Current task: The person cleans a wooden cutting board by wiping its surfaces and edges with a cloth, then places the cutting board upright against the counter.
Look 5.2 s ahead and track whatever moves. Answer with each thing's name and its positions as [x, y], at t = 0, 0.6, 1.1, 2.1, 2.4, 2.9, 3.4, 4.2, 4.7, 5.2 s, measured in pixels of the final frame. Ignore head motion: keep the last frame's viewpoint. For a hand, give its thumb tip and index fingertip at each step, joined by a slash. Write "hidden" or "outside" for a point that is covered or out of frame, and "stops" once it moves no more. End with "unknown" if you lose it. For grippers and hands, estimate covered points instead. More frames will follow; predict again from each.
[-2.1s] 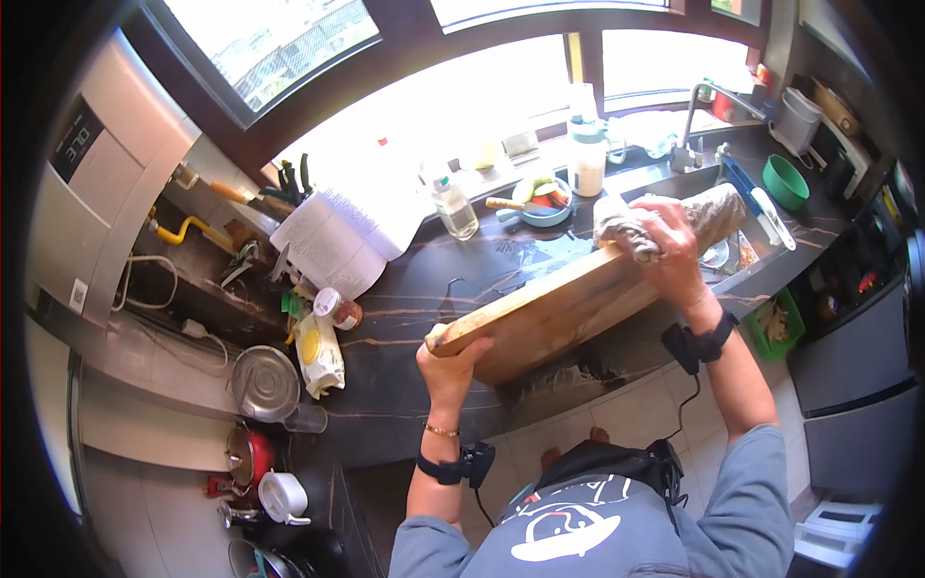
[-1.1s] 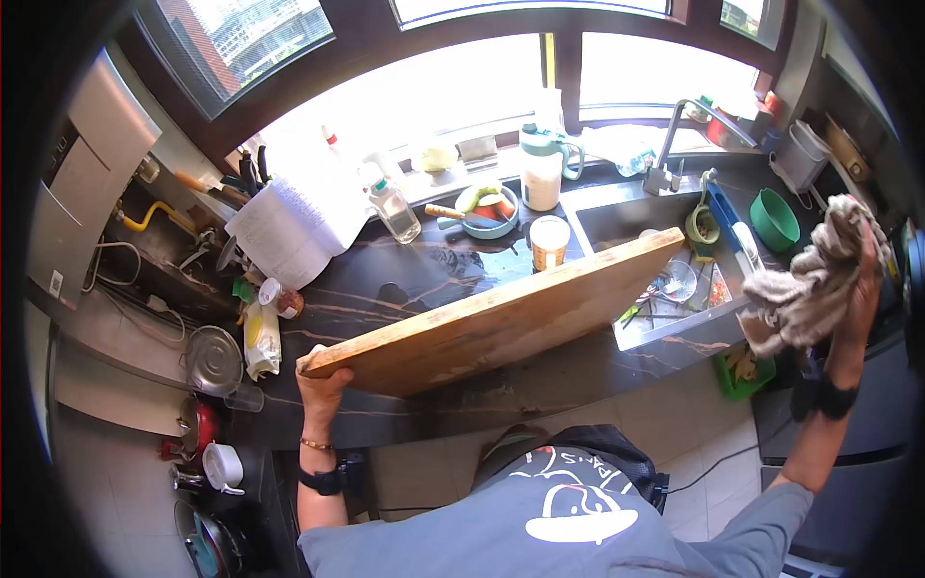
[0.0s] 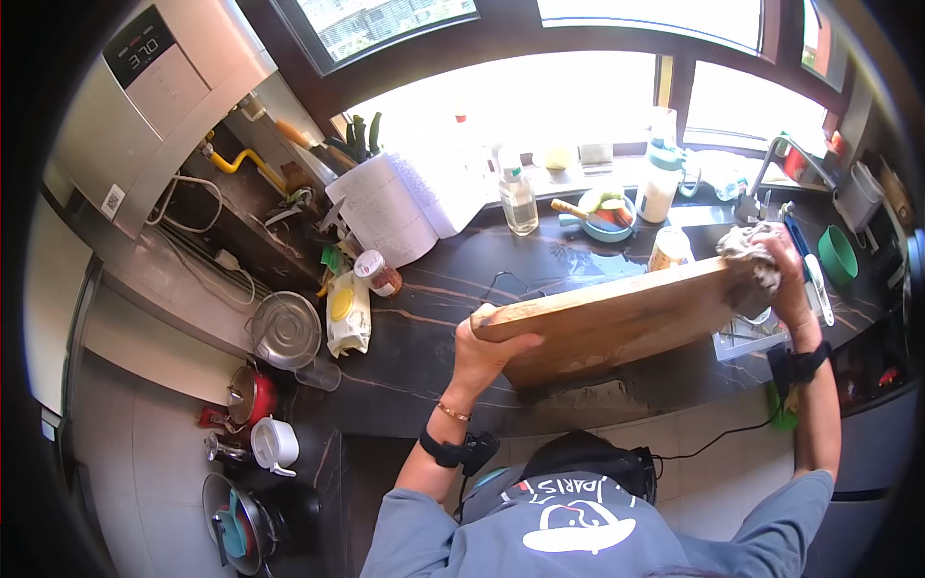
wooden cutting board: [610, 321] [634, 304] [618, 316] [627, 317] [641, 310] [593, 342] [562, 346] [578, 397] [621, 295] [664, 296]
grey-beige cloth: [749, 260] [491, 325] [772, 256] [776, 266] [807, 255] [717, 287] [498, 307] [729, 392] [769, 335] [848, 201]
left hand: [536, 336]/[518, 316] [507, 321]/[504, 297] [536, 336]/[512, 319] [525, 344]/[501, 328] [524, 344]/[501, 326] [512, 386]/[495, 366] [468, 380]/[453, 365] [483, 416]/[386, 383] [505, 325]/[471, 280] [594, 350]/[570, 313]
right hand: [750, 270]/[757, 243] [513, 323]/[495, 305] [774, 264]/[776, 246] [775, 272]/[782, 253] [804, 268]/[810, 249] [719, 303]/[705, 266] [517, 316]/[479, 277] [701, 394]/[713, 344] [750, 326]/[762, 290] [851, 182]/[859, 159]

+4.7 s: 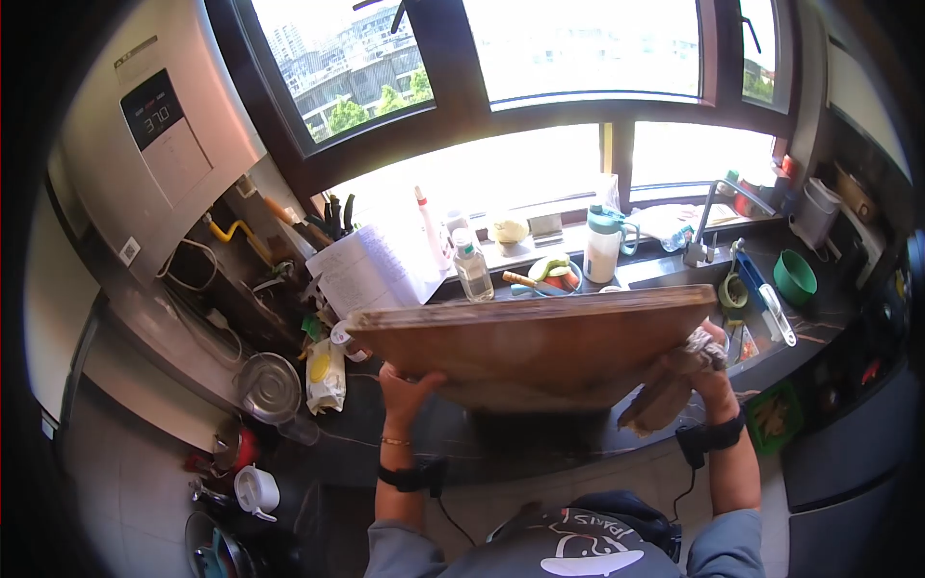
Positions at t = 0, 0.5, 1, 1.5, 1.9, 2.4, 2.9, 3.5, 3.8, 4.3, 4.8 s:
wooden cutting board: [535, 351] [566, 348] [590, 296] [552, 334] [610, 310] [577, 360] [557, 345] [558, 367] [609, 341] [558, 344] [516, 407]
grey-beige cloth: [682, 368] [735, 232] [409, 365] [670, 225] [424, 384] [524, 327] [681, 270] [694, 254] [487, 386] [694, 270] [664, 401]
left hand: [443, 380]/[418, 345] [509, 395]/[488, 368] [492, 380]/[474, 359] [501, 379]/[484, 358] [506, 385]/[489, 362] [506, 382]/[489, 360] [506, 397]/[482, 361] [514, 401]/[495, 374] [510, 397]/[486, 365] [513, 387]/[488, 353] [546, 423]/[525, 399]
right hand: [660, 364]/[671, 330] [736, 213]/[746, 187] [381, 350]/[380, 341] [654, 221]/[656, 194] [403, 379]/[405, 362] [530, 297]/[547, 278] [664, 253]/[683, 233] [644, 252]/[639, 205] [507, 348]/[493, 321] [684, 255]/[695, 224] [644, 400]/[637, 365]

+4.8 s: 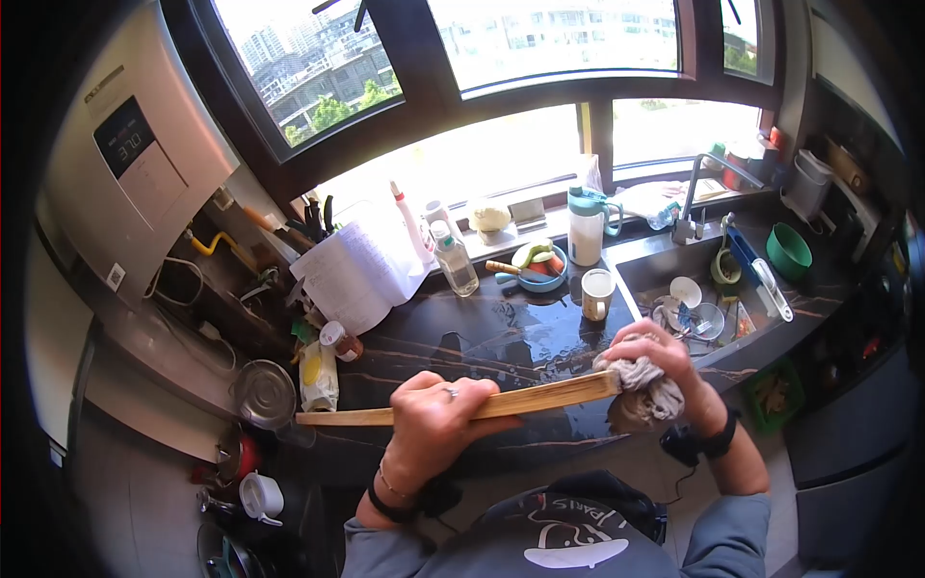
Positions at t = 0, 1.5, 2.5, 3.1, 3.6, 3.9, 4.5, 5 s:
wooden cutting board: [484, 405] [521, 384] [539, 392] [498, 397] [515, 395] [506, 392] [499, 398] [523, 398]
grey-beige cloth: [643, 393] [752, 338] [383, 414] [640, 342] [353, 415] [462, 394] [662, 349] [607, 365]
left hand: [517, 420]/[492, 397] [411, 391]/[395, 381] [418, 401]/[402, 383] [417, 400]/[397, 392] [407, 403]/[388, 379] [416, 409]/[397, 395] [415, 412]/[395, 398] [444, 428]/[428, 409]
right hand: [622, 392]/[611, 356] [771, 311]/[775, 294] [398, 405]/[382, 384] [634, 331]/[642, 312] [366, 407]/[359, 393] [480, 381]/[473, 367] [665, 340]/[663, 316] [607, 367]/[602, 335]

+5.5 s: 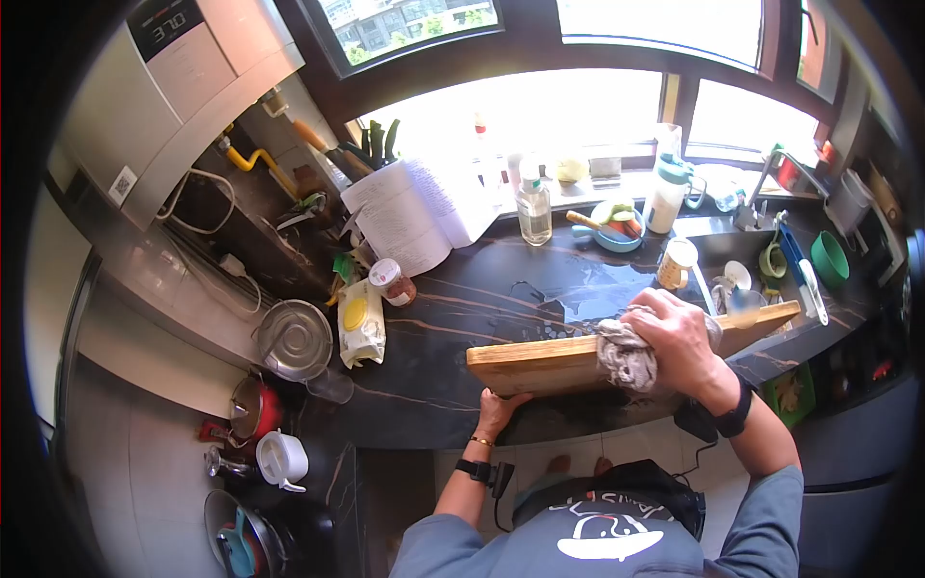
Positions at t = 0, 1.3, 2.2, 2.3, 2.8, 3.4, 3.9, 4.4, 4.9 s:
wooden cutting board: [607, 361] [634, 332] [629, 320] [625, 315] [669, 321] [581, 311] [563, 336] [564, 303] [577, 327]
grey-beige cloth: [629, 355] [830, 275] [813, 256] [798, 267] [769, 386] [769, 253] [743, 264] [616, 353] [758, 211]
left hand: [531, 398]/[516, 380] [565, 365]/[541, 351] [549, 364]/[525, 349] [541, 356]/[514, 342] [571, 365]/[532, 346] [520, 370]/[481, 352] [526, 385]/[486, 371] [536, 394]/[488, 375] [552, 407]/[504, 382]
right hand: [634, 350]/[628, 323] [813, 258]/[839, 226] [813, 224]/[815, 214] [812, 233]/[816, 220] [767, 342]/[805, 279] [790, 239]/[796, 222] [704, 262]/[744, 204] [589, 360]/[593, 336] [714, 224]/[727, 198]

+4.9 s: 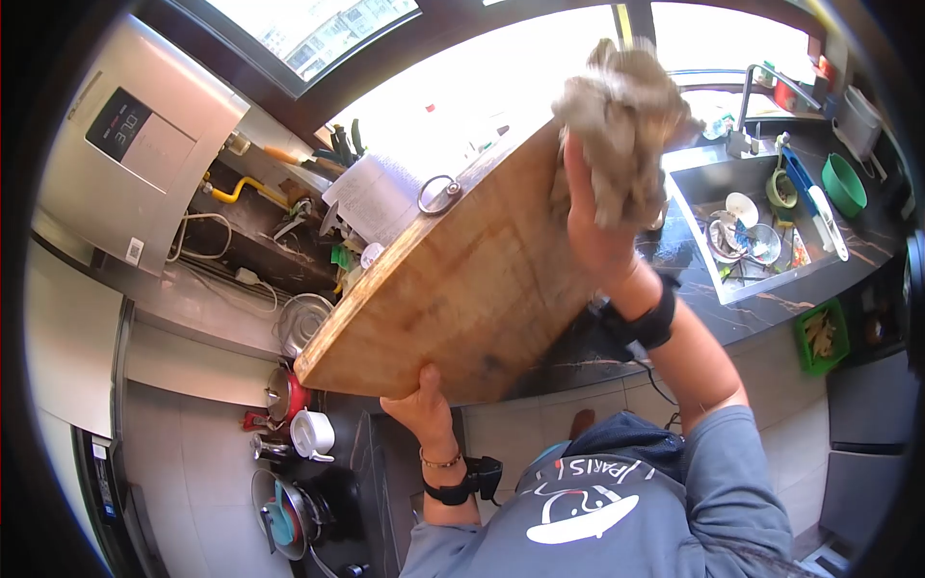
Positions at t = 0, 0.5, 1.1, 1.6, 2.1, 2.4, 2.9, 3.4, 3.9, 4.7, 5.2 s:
wooden cutting board: [462, 289] [478, 272] [586, 336] [606, 341] [602, 330] [603, 330] [607, 332] [611, 316] [619, 315] [614, 328] [610, 337]
grey-beige cloth: [622, 127] [663, 186] [726, 266] [750, 308] [742, 275] [729, 239] [637, 315] [664, 283] [609, 338] [630, 277] [536, 274]
left hand: [428, 364]/[406, 344] [413, 353]/[389, 342] [496, 386]/[490, 388] [636, 409]/[651, 391] [658, 404]/[675, 378] [666, 404]/[682, 378] [687, 401]/[701, 374] [693, 382]/[705, 358] [701, 384]/[703, 370] unknown
right hand: [561, 159]/[563, 127] [642, 202]/[643, 180] [719, 243]/[711, 231] [731, 309]/[716, 308] [734, 276]/[733, 273] [756, 212]/[730, 205] [661, 346]/[653, 311] [687, 291]/[684, 266] [624, 368]/[614, 346] [628, 301]/[628, 281] [544, 290]/[541, 273]

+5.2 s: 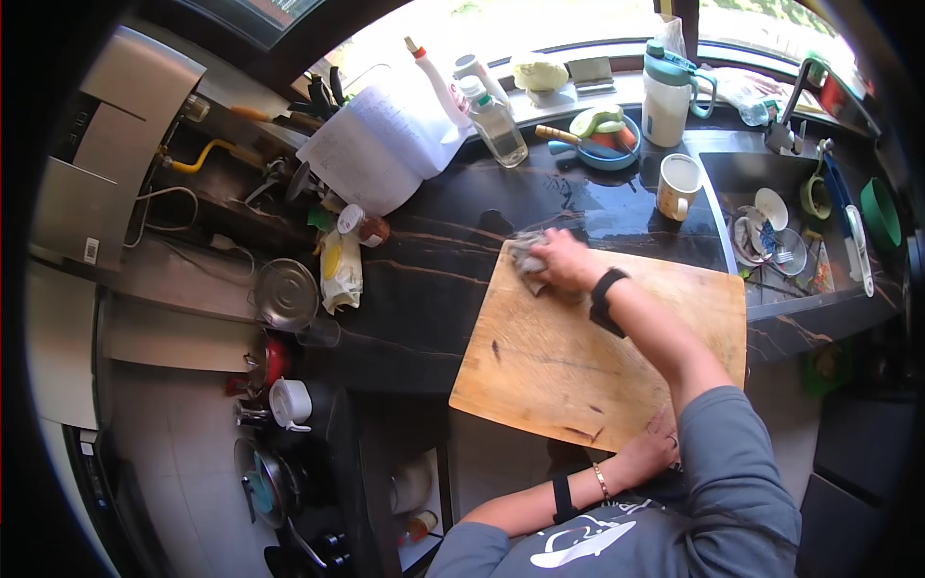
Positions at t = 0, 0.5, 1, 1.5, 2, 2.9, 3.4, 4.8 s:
wooden cutting board: [607, 344] [617, 356] [626, 329] [617, 308] [614, 308] [614, 309] [613, 308] [608, 315]
grey-beige cloth: [529, 257] [703, 302] [731, 379] [720, 328] [712, 322] [653, 364] [727, 335] [600, 294]
left hand: [675, 451]/[690, 425] [681, 466]/[707, 442] [685, 417]/[710, 395] [692, 394]/[701, 377] [494, 379]/[503, 386] [496, 384]/[512, 386] [500, 382]/[511, 386] [512, 391]/[524, 396]
right hand: [537, 278]/[536, 257] [712, 328]/[720, 315] [732, 414]/[740, 396] [715, 340]/[734, 313] [705, 339]/[709, 316] [668, 400]/[656, 377] [750, 328]/[738, 311] [613, 319]/[607, 305]

